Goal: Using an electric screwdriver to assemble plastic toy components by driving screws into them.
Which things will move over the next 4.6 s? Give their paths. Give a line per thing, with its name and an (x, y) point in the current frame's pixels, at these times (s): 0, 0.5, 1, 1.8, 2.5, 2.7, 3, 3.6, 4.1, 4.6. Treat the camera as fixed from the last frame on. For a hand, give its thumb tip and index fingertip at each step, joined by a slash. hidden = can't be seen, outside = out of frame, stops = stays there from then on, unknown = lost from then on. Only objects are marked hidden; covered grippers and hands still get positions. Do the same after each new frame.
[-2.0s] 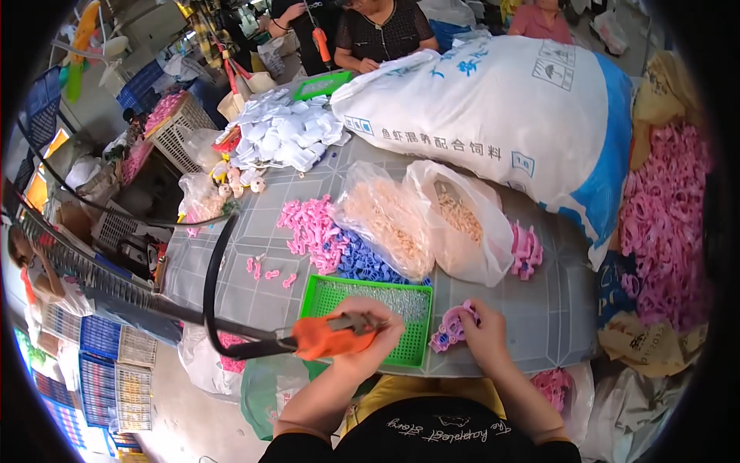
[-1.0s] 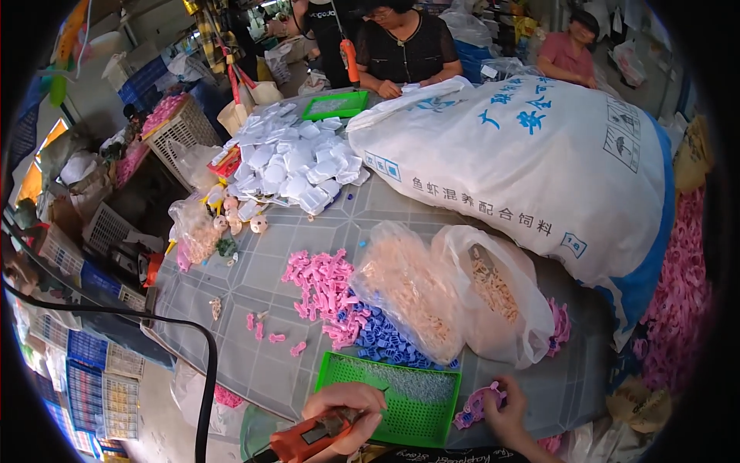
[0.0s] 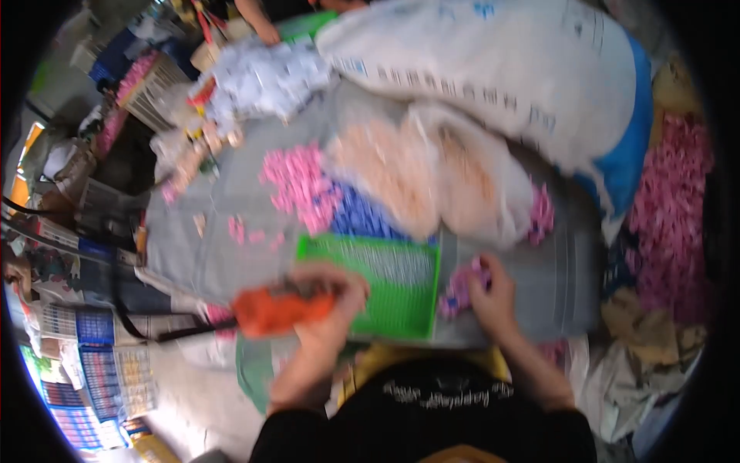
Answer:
orange electric screwdriver: (289, 309) (301, 293) (301, 282) (394, 317) (279, 356) (262, 346) (258, 320) (271, 336) (312, 274) (378, 260)
pink plastic toy shell: (462, 287) (465, 292) (465, 289) (466, 286) (459, 284) (460, 285) (460, 286) (456, 283) (446, 303) (446, 303)
left hand: (350, 287)/(335, 271) (359, 284)/(346, 268) (356, 275)/(344, 258) (460, 306)/(455, 300) (344, 322)/(328, 326) (328, 321)/(308, 317) (318, 305)/(297, 295) (323, 321)/(314, 311) (357, 277)/(341, 250) (395, 292)/(384, 239)
right hand: (471, 275)/(478, 256) (472, 270)/(475, 260) (473, 266)/(477, 256) (469, 251)/(469, 243) (479, 275)/(490, 251) (483, 281)/(495, 258) (489, 282)/(502, 261) (486, 279)/(497, 261) (492, 284)/(507, 261) (367, 308)/(373, 225)

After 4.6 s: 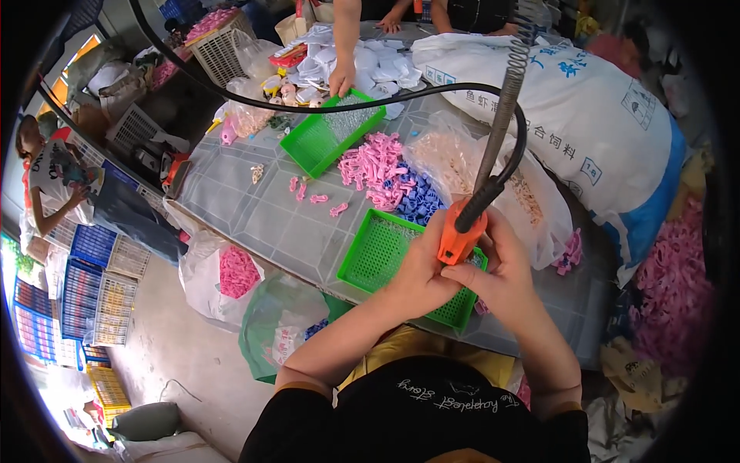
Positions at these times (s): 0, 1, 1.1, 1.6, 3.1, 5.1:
orange electric screwdriver: (461, 235) (468, 237) (453, 247) (481, 231) (509, 207) (330, 241)
green tray of screws: (332, 132) (332, 132) (348, 27) (332, 51) (354, 214) (347, 7)
left hand: (462, 270)/(468, 220) (342, 37)/(336, 58) (348, 38)/(349, 55) (319, 71)/(321, 70) (302, 264)/(310, 247) (304, 36)/(307, 29)
right hand: (447, 271)/(468, 204) (460, 261)/(475, 203) (449, 268)/(461, 212) (470, 263)/(488, 199) (494, 242)/(514, 180) (550, 301)/(555, 294)

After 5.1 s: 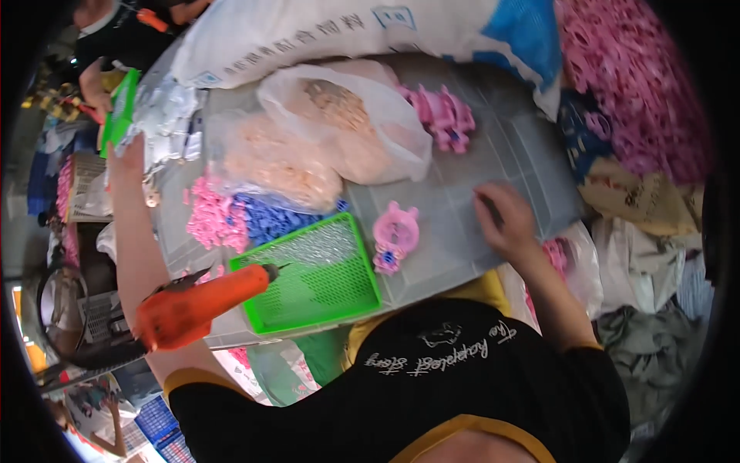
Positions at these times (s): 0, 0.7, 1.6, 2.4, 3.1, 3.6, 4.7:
orange electric screwdriver: (206, 307) (213, 359) (251, 311) (319, 265) (270, 308) stops
pink plastic toy shell: (394, 236) (394, 236) (406, 236) (407, 234) (408, 241) (500, 263) hidden
green tray of screws: (119, 111) (199, 64) stops
left hand: (130, 141)/(127, 133) (255, 372)/(225, 304) (303, 306)/(285, 280) (391, 264)/(382, 241) (319, 298)/(301, 272) (292, 295)/(284, 271) (311, 295)/(296, 274)
right hand: (481, 200)/(480, 190) (426, 211)/(432, 188) (411, 211)/(413, 194) (411, 212)/(410, 201) (408, 214)/(404, 202) (495, 238)/(490, 225) (544, 278)/(545, 275)

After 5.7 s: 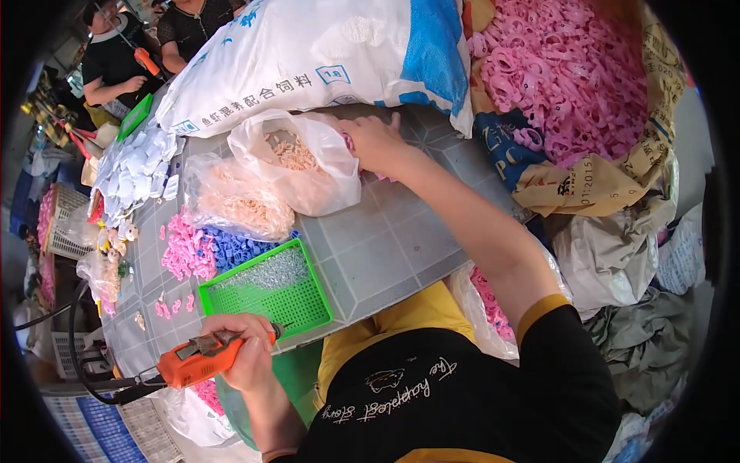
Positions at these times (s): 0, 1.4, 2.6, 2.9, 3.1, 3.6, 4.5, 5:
orange electric screwdriver: (210, 354) (196, 336) (203, 350) (208, 357) (231, 331) (248, 320) (194, 336) (193, 336)
pink plastic toy shell: (350, 145) (356, 252) (343, 263) (339, 265) (337, 266) (335, 267) (339, 266) (343, 263)
left hand: (251, 339)/(232, 322) (241, 321)/(221, 295) (243, 323)/(225, 313) (256, 335)/(232, 319) (293, 315)/(279, 293) (305, 294)/(294, 287) (248, 313)/(225, 295) (230, 309)/(213, 296)
right hand: (344, 142)/(345, 128) (375, 266)/(359, 214) (338, 246)/(335, 235) (337, 247)/(333, 239) (335, 246)/(332, 240) (334, 247)/(331, 238) (336, 247)/(332, 238) (340, 245)/(335, 236)

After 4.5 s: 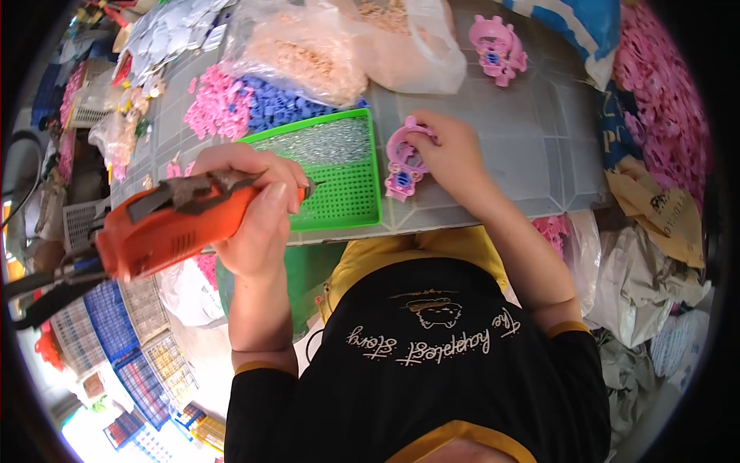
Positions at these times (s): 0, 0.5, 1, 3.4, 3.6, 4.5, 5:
orange electric screwdriver: (185, 220) (193, 212) (191, 209) (249, 195) (252, 180) (234, 172) (228, 202)
pink plastic toy shell: (406, 159) (411, 157) (411, 157) (546, 242) hidden hidden hidden
left hand: (280, 193)/(250, 158) (253, 180)/(233, 159) (254, 177)/(230, 161) (343, 183)/(320, 154) (336, 174)/(310, 147) (327, 161)/(301, 137) (317, 194)/(294, 162)
right hand: (410, 135)/(408, 123) (416, 134)/(412, 122) (417, 135)/(412, 126) (544, 209)/(540, 202) (568, 251)/(567, 245) (565, 277)/(572, 269) (563, 101)/(554, 98)

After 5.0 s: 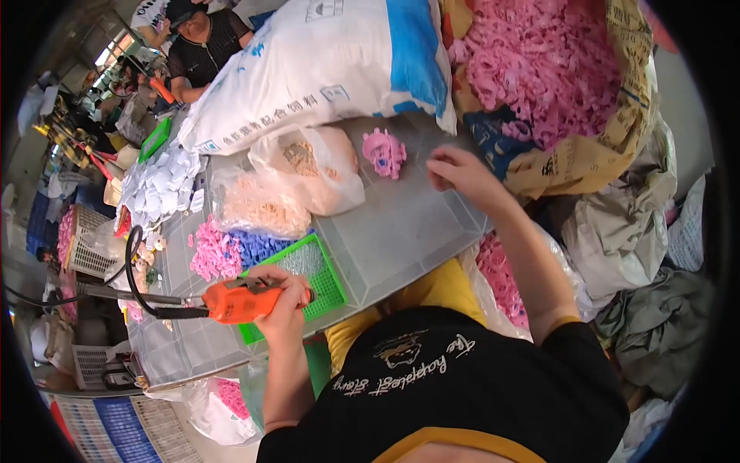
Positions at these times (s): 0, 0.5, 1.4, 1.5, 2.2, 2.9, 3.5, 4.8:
orange electric screwdriver: (246, 300) (258, 300) (220, 301) (220, 301) (217, 313) (268, 273) (277, 271) (223, 305)
pink plastic toy shell: (382, 153) (382, 163) (353, 242) (352, 243) (355, 242) (351, 244) (352, 244) (357, 255)
left hand: (293, 287)/(276, 273) (302, 285)/(285, 277) (256, 284)/(242, 275) (256, 285)/(241, 276) (254, 286)/(240, 276) (319, 252)/(307, 237) (325, 251)/(313, 238) (260, 283)/(245, 275)
right hand: (430, 166)/(428, 167) (375, 147)/(378, 143) (352, 224)/(351, 221) (350, 226)/(350, 222) (355, 224)/(354, 215) (353, 227)/(353, 218) (353, 226)/(353, 219) (357, 237)/(355, 228)

